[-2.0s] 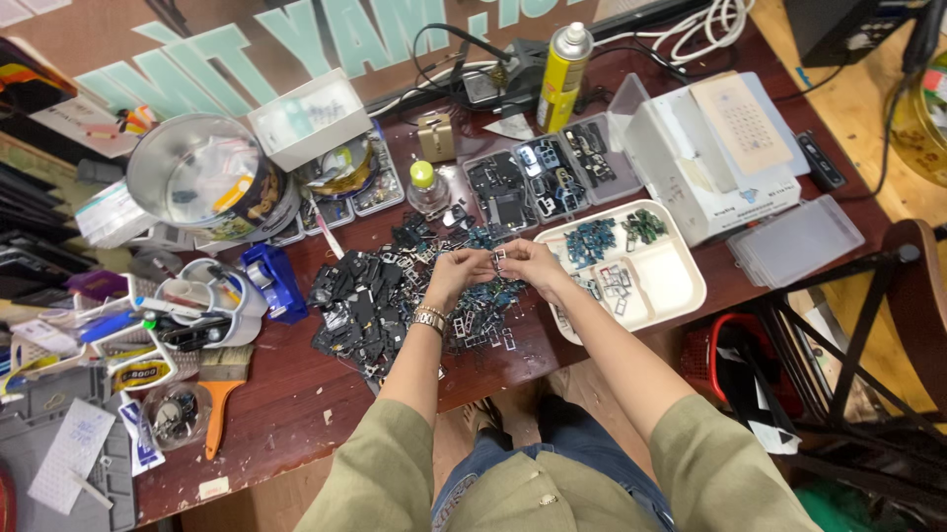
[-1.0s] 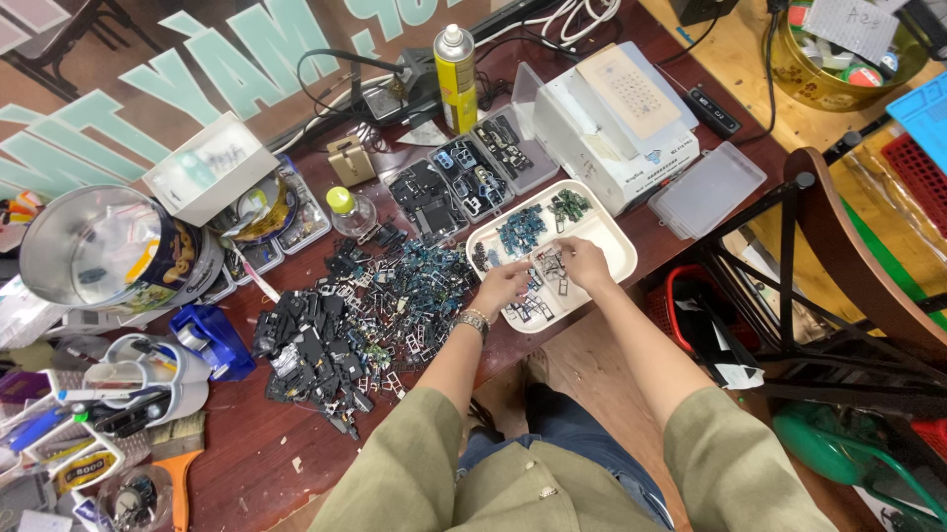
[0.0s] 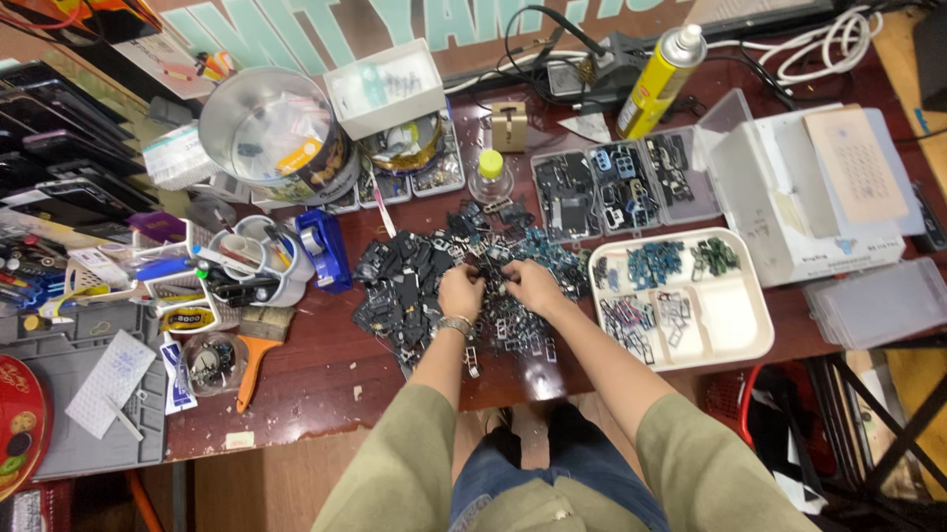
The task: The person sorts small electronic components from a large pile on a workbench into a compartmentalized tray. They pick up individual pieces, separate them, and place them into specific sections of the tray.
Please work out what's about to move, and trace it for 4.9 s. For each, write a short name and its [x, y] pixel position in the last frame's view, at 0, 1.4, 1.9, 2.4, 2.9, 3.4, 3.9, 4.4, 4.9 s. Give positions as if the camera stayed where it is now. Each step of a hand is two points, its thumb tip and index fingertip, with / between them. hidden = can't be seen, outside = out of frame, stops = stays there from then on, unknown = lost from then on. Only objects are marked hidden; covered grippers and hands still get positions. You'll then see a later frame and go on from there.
pink SIM tray: hidden [568, 266] [645, 300] hidden hidden hidden hidden hidden hidden
small teal circuit board: hidden hidden hidden hidden hidden hidden hidden [525, 278] [544, 278]
left hand: [480, 280]/[474, 274] [563, 274]/[561, 263] [619, 300]/[622, 294] [545, 268]/[548, 265] [486, 280]/[485, 275] [503, 294]/[502, 289] [506, 312]/[495, 300] [518, 275]/[518, 270] [537, 269]/[535, 266]
right hand: [508, 286]/[506, 273] [573, 267]/[568, 262] [658, 312]/[657, 300] [590, 284]/[588, 278] [520, 329]/[524, 303] [530, 313]/[516, 287] [556, 261]/[552, 261] [557, 269]/[548, 262] [563, 271]/[558, 255]

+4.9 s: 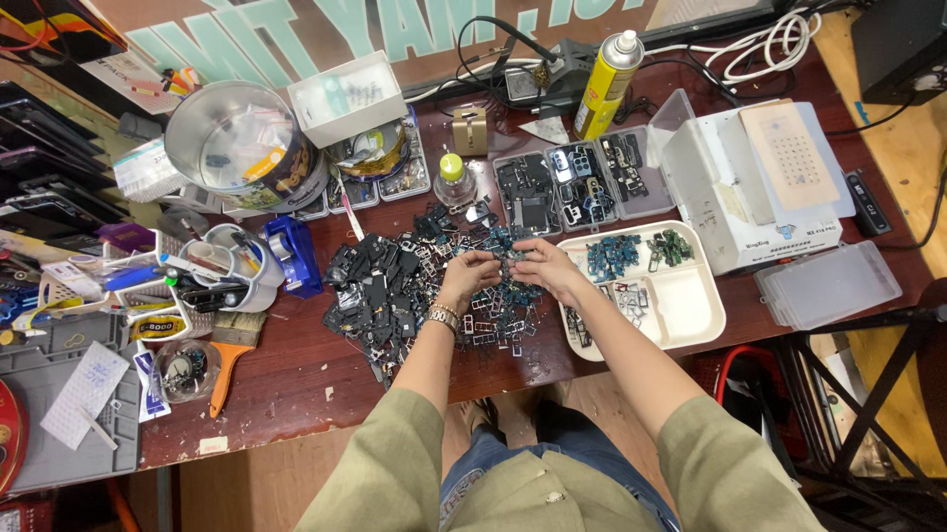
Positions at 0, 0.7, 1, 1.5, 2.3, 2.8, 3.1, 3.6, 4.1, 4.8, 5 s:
small blue circuit board: [507, 260] [591, 255] [605, 257] [608, 257] hidden hidden hidden hidden hidden hidden hidden
small teal circuit board: [503, 270] [564, 266] [572, 257] [578, 255] [605, 257] [628, 249] hidden hidden hidden hidden hidden
small dark component: hidden hidden hidden hidden hidden [583, 249] [558, 240] [584, 251] [573, 267] hidden hidden
left hand: [496, 262]/[494, 259] [559, 268]/[557, 262] [567, 254]/[563, 251] [575, 255]/[572, 249] [600, 258]/[603, 256] [577, 246]/[577, 242] [553, 236]/[550, 232] [580, 246]/[579, 243] [560, 269]/[560, 270] [436, 290]/[434, 286] [452, 298]/[446, 294]
right hand: [519, 263]/[515, 247] [598, 258]/[593, 252] [614, 258]/[610, 253] [612, 264]/[616, 258] [610, 266]/[608, 257] [630, 252]/[627, 245] [589, 263]/[586, 256] [587, 254]/[587, 250] [580, 276]/[585, 268] [457, 282]/[462, 269] [462, 278]/[465, 267]

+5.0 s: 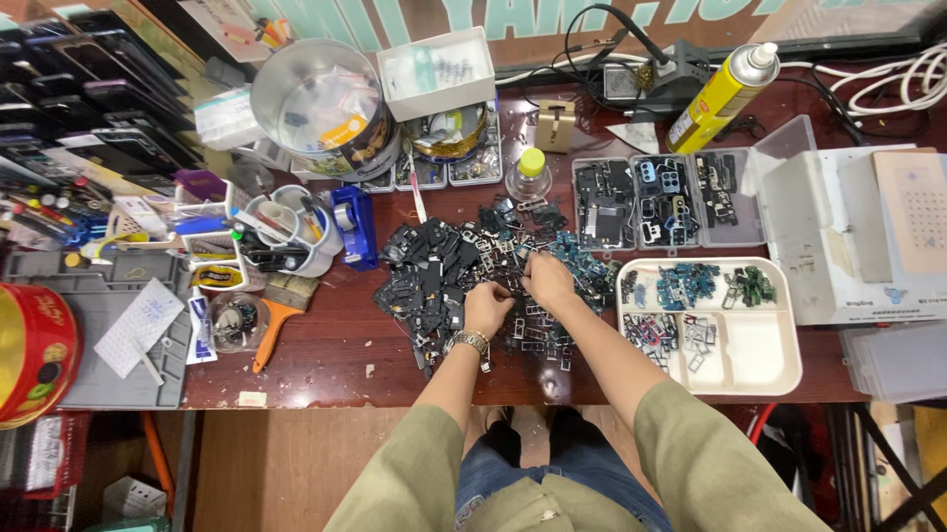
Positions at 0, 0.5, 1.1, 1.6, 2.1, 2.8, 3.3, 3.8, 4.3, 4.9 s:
dark SIM tray: hidden [545, 266] [581, 268] [650, 317] hidden hidden hidden hidden hidden hidden
light metal SIM tray: hidden hidden hidden hidden hidden [561, 302] [562, 286] [625, 301] [673, 332] hidden
left hand: [512, 299]/[505, 294] [524, 278]/[519, 277] [577, 273]/[574, 270] [638, 313]/[639, 312] [550, 276]/[554, 277] [541, 292]/[531, 293] [558, 288]/[555, 290] [613, 304]/[615, 304] [635, 313]/[641, 317] [533, 294]/[531, 291]
right hand: [524, 282]/[530, 271] [548, 271]/[547, 265] [589, 268]/[586, 260] [660, 321]/[661, 314] [581, 316]/[580, 302] [561, 305]/[570, 302] [567, 290]/[569, 284] [628, 300]/[627, 292] [679, 342]/[678, 330] [575, 313]/[573, 299]

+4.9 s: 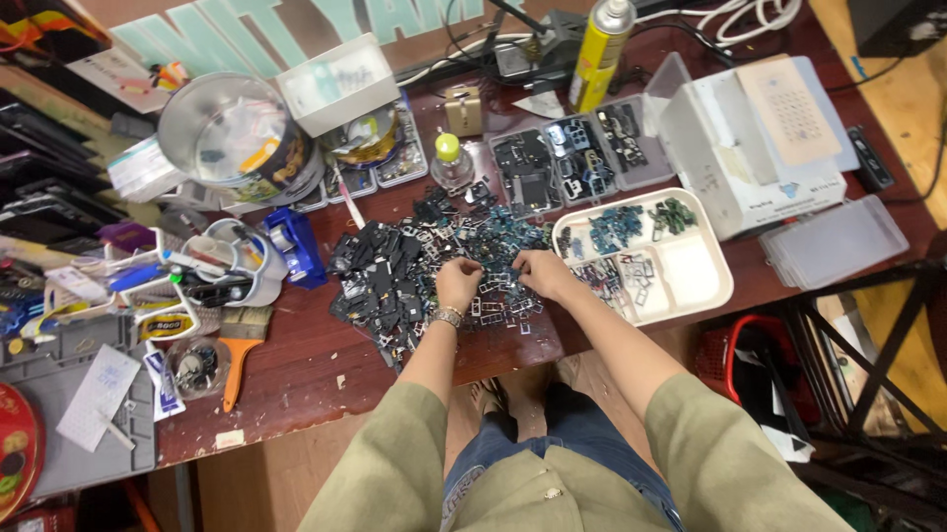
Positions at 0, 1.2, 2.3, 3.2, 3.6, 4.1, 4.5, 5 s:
small metal SIM tray: hidden [532, 254] [582, 253] hidden hidden hidden hidden hidden
dark SIM tray: hidden hidden hidden hidden hidden [532, 274] [543, 276] [556, 259]
left hand: [479, 271]/[477, 269] [503, 275]/[501, 273] [578, 258]/[574, 257] [513, 261]/[514, 260] [496, 280]/[496, 277] [517, 299]/[516, 292] [520, 303]/[517, 297] [544, 249]/[547, 248]
right hand: [521, 279]/[517, 266] [533, 254]/[536, 251] [591, 259]/[588, 256] [555, 281]/[554, 269] [527, 300]/[533, 288] [536, 279]/[540, 270] [543, 276]/[546, 273] [562, 258]/[561, 257]

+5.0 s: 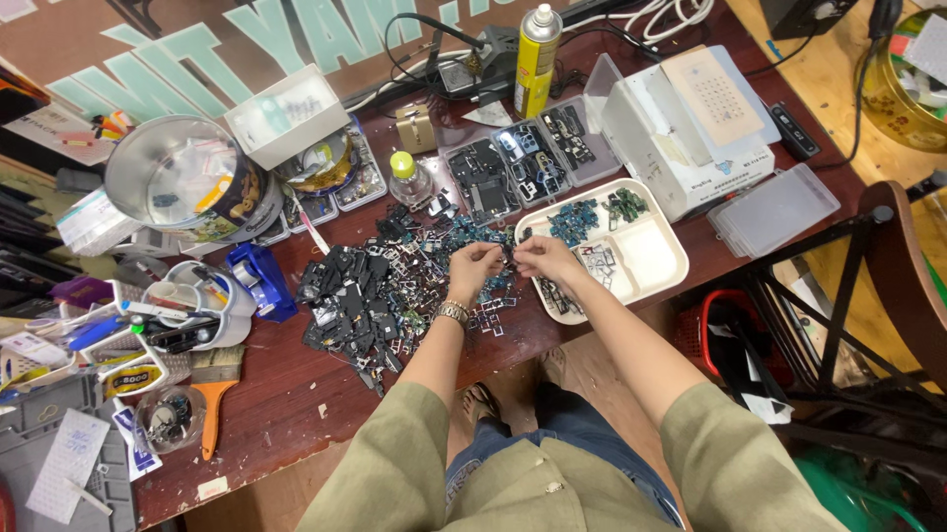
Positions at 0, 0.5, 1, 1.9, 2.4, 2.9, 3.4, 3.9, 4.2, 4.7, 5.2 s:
dark SIM tray: [512, 256] [561, 270] hidden hidden hidden hidden hidden hidden hidden hidden hidden
small blue circuit board: hidden hidden hidden hidden [493, 254] [510, 247] [526, 233] [600, 216] hidden hidden hidden
small teal circuit board: hidden hidden hidden hidden hidden [490, 263] [519, 238] [553, 224] [575, 207] [588, 206] hidden
left hand: [498, 248]/[501, 247] [552, 268]/[553, 265] [494, 254]/[497, 252] [470, 286]/[463, 280] [466, 263]/[464, 261] [484, 287]/[493, 273] [511, 228]/[509, 229] [553, 217]/[550, 217] [575, 215]/[569, 208] [563, 225]/[557, 214] [553, 225]/[552, 222]
right hand: [517, 254]/[517, 253] [568, 271]/[569, 267] [530, 262]/[532, 253] [495, 276]/[491, 270] [497, 257]/[496, 255] [514, 253]/[509, 246] [540, 232]/[534, 227] [602, 218]/[603, 210] [581, 217]/[582, 212] [590, 212]/[592, 212] [573, 245]/[568, 239]

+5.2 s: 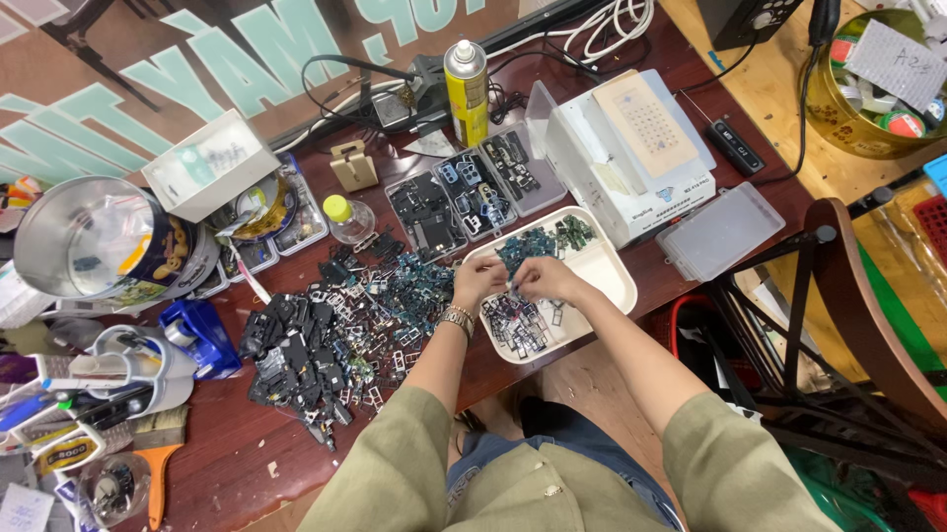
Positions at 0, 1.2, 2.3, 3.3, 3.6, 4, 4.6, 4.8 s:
small dark circuit board: hidden hidden [384, 297] [455, 268] [473, 273] hidden hidden hidden
silver SIM tray: hidden hidden [379, 305] [450, 276] [461, 276] [490, 301] hidden hidden
left hand: [502, 267]/[502, 263] [383, 315]/[380, 310] [378, 305]/[379, 301] [449, 272]/[451, 278] [451, 268]/[453, 269] [480, 289]/[482, 289] [378, 319]/[377, 318] [364, 325]/[362, 324]
right hand: [521, 290]/[517, 283] [397, 314]/[396, 299] [386, 305]/[391, 294] [460, 268]/[464, 260] [476, 269]/[476, 260] [501, 301]/[496, 297] [415, 310]/[410, 300] [390, 312]/[385, 302]

